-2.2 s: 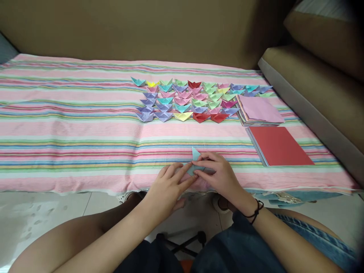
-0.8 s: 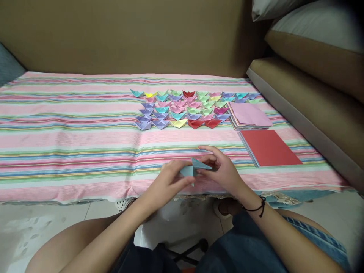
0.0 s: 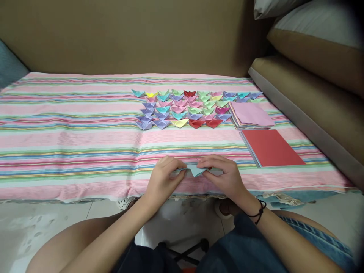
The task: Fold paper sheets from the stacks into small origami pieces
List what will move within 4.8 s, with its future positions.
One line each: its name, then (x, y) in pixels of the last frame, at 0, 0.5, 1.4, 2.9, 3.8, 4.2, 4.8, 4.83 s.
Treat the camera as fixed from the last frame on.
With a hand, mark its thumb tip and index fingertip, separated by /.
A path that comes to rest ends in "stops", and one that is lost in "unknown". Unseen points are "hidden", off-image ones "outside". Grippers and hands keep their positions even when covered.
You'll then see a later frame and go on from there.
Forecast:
light blue folded origami paper: (194, 170) (193, 174) (188, 171) (191, 172) (187, 157) (189, 158) (200, 158) (201, 158)
left hand: (184, 169)/(187, 171) (185, 175)/(190, 175) (187, 189)/(193, 178) (193, 192)/(194, 170) (189, 161)/(182, 160) (193, 160)/(188, 159) (198, 167)/(198, 153) (199, 168)/(199, 153)
right hand: (203, 168)/(198, 169) (203, 171)/(195, 176) (196, 169)/(203, 174) (198, 172)/(191, 169) (195, 165)/(189, 163) (193, 164)/(192, 161) (199, 161)/(197, 159) (199, 160)/(198, 159)

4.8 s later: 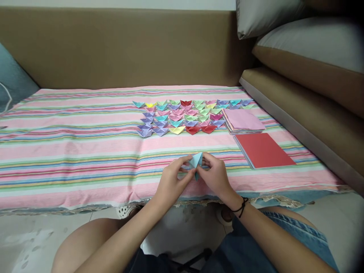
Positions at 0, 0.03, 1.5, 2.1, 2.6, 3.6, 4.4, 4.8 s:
light blue folded origami paper: (196, 162) (197, 161) (189, 169) (190, 171) (186, 169) (188, 166) (191, 175) (191, 173)
left hand: (194, 170)/(194, 157) (195, 171)/(195, 157) (192, 166)/(186, 168) (191, 165)/(184, 163) (186, 161)/(181, 164) (189, 166)/(184, 163) (191, 169)/(188, 169) (192, 167)/(187, 171)
right hand: (195, 164)/(194, 163) (195, 164)/(194, 163) (192, 168)/(195, 170) (192, 166)/(199, 161) (192, 165)/(193, 168) (194, 166)/(196, 164) (192, 168)/(190, 161) (191, 172)/(189, 163)

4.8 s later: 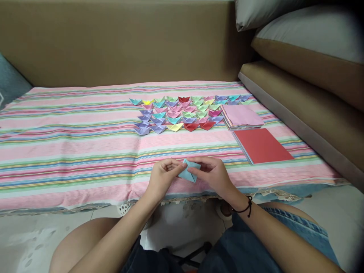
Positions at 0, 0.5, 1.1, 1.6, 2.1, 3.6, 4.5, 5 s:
light blue folded origami paper: (189, 171) (191, 171) (192, 167) (190, 163) (192, 163) (191, 163) (190, 163) (194, 170)
left hand: (190, 164)/(185, 168) (192, 167)/(187, 160) (191, 167)/(184, 167) (189, 163)/(173, 157) (190, 166)/(175, 161) (190, 167)/(174, 160) (189, 167)/(174, 161) (192, 172)/(180, 163)
right hand: (189, 169)/(187, 160) (188, 171)/(187, 162) (189, 169)/(197, 154) (197, 162)/(206, 150) (189, 169)/(198, 153) (190, 166)/(193, 169) (197, 158)/(196, 166) (194, 164)/(196, 168)

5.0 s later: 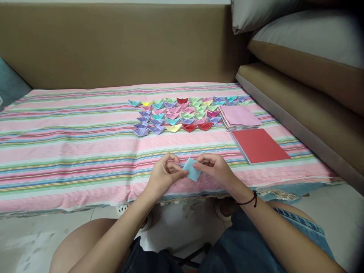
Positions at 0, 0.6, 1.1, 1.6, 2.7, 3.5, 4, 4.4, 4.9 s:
light blue folded origami paper: (192, 170) (194, 180) (196, 181) (194, 177) (186, 166) (187, 172) stops
left hand: (191, 172)/(178, 163) (192, 179)/(181, 168) (195, 181)/(181, 169) (192, 178)/(177, 168) (189, 172)/(176, 165) (185, 172)/(184, 168) (185, 178)/(187, 173) (184, 176)/(186, 169) (183, 172)/(186, 174)
right hand: (193, 165)/(195, 168) (186, 174)/(187, 177) (189, 169)/(190, 178) (190, 169)/(192, 174) (189, 167)/(189, 163) (191, 170)/(190, 171) (193, 172)/(190, 174) (191, 174)/(188, 170) (194, 171)/(191, 171)

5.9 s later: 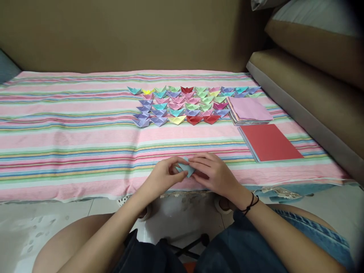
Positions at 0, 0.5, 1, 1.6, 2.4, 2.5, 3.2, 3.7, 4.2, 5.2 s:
left hand: (187, 172)/(189, 165) (181, 167)/(186, 166) (188, 179)/(194, 173) (187, 177)/(192, 167) (189, 174)/(193, 168) (190, 173)/(194, 168) (187, 173)/(190, 159) (186, 175)/(186, 170) (187, 174)/(190, 162) (186, 185)/(190, 176)
right hand: (192, 174)/(184, 166) (197, 168)/(186, 163) (199, 174)/(191, 171) (197, 174)/(193, 174) (196, 174)/(193, 176) (196, 174)/(193, 177) (196, 175)/(188, 169) stops

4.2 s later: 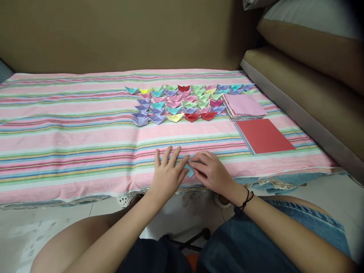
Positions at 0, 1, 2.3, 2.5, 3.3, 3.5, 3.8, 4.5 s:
left hand: (187, 169)/(190, 157) (187, 178)/(190, 170) (184, 186)/(191, 177) (185, 184)/(190, 175) (188, 174)/(192, 169) (188, 173)/(191, 170) (191, 176)/(191, 170) (190, 175)/(194, 170)
right hand: (195, 168)/(187, 164) (195, 168)/(186, 164) (195, 168)/(186, 165) (195, 168)/(186, 165) (196, 173)/(191, 167) stops

